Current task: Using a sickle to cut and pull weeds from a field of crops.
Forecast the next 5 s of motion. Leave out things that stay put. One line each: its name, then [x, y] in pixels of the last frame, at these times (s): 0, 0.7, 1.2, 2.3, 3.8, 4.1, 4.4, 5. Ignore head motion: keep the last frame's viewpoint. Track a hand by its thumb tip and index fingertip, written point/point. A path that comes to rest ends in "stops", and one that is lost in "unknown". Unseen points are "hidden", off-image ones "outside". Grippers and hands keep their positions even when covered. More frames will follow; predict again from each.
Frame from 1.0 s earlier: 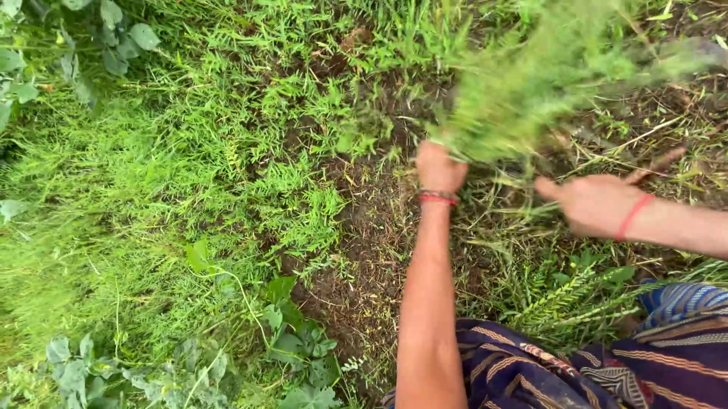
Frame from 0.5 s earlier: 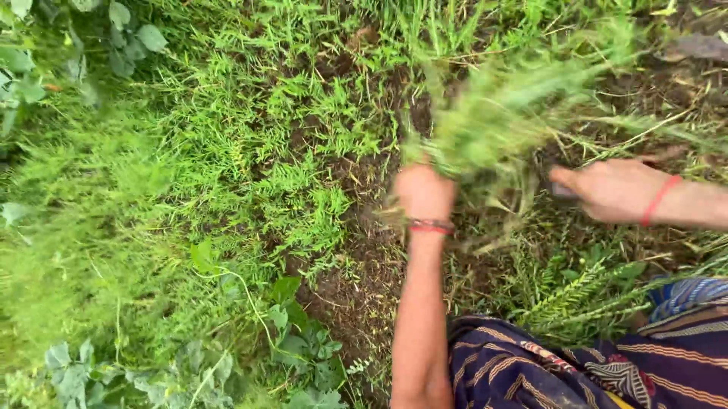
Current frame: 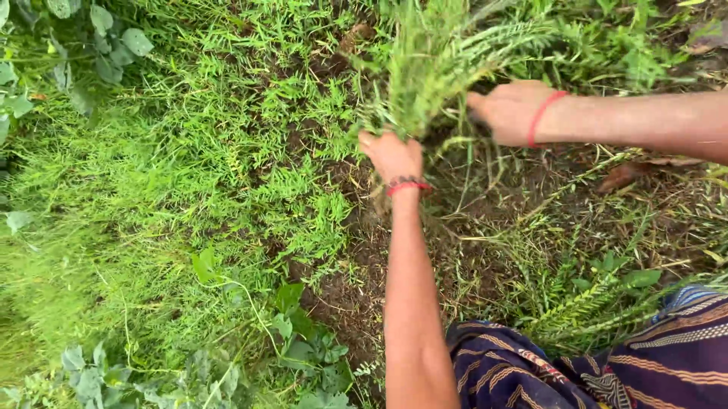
dark metal sickle: [471, 117] [577, 223] hidden hidden [456, 87] [493, 82] [523, 78] [477, 37]
bunch of long green weeds: [430, 70] [513, 136] [387, 95] [442, 130] [440, 230] [504, 281] [514, 283] [436, 267]
left hand: [408, 146]/[398, 145] [468, 178]/[458, 145] [383, 156]/[374, 156] [419, 172]/[405, 155] [424, 292]/[414, 289] [454, 357]/[449, 331] [458, 373]/[449, 354] [392, 356]/[402, 340]
right hand: [502, 125]/[475, 103] [626, 224]/[578, 202] [453, 159]/[424, 144] [494, 192]/[468, 181] [559, 111]/[527, 96] unknown

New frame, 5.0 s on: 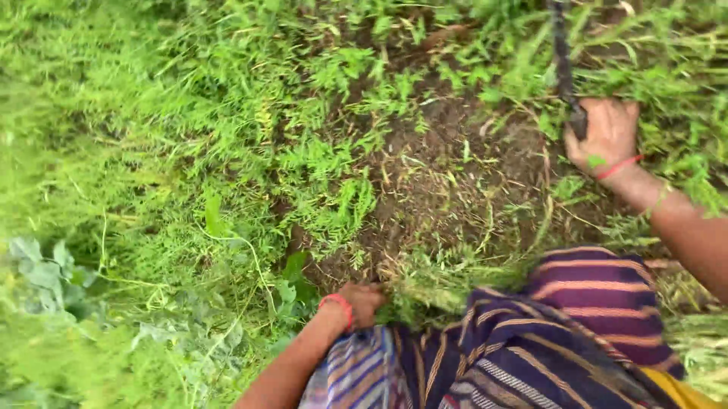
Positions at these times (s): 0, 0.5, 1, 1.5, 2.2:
dark metal sickle: [563, 62] [581, 48] [622, 20] [483, 189] [559, 236]
bunch of long green weeds: [455, 281] [423, 285] stops
dry brown leaf: [444, 38] [444, 38] [444, 38] [478, 23] outside
left hand: [376, 320]/[385, 306] [451, 226]/[454, 226] [463, 97]/[473, 88] [451, 31]/[466, 17] [654, 225]/[691, 186]
right hand: [570, 128]/[582, 116] [588, 133]/[605, 111] [590, 129]/[617, 108] [475, 245]/[487, 230] [502, 275]/[525, 263]

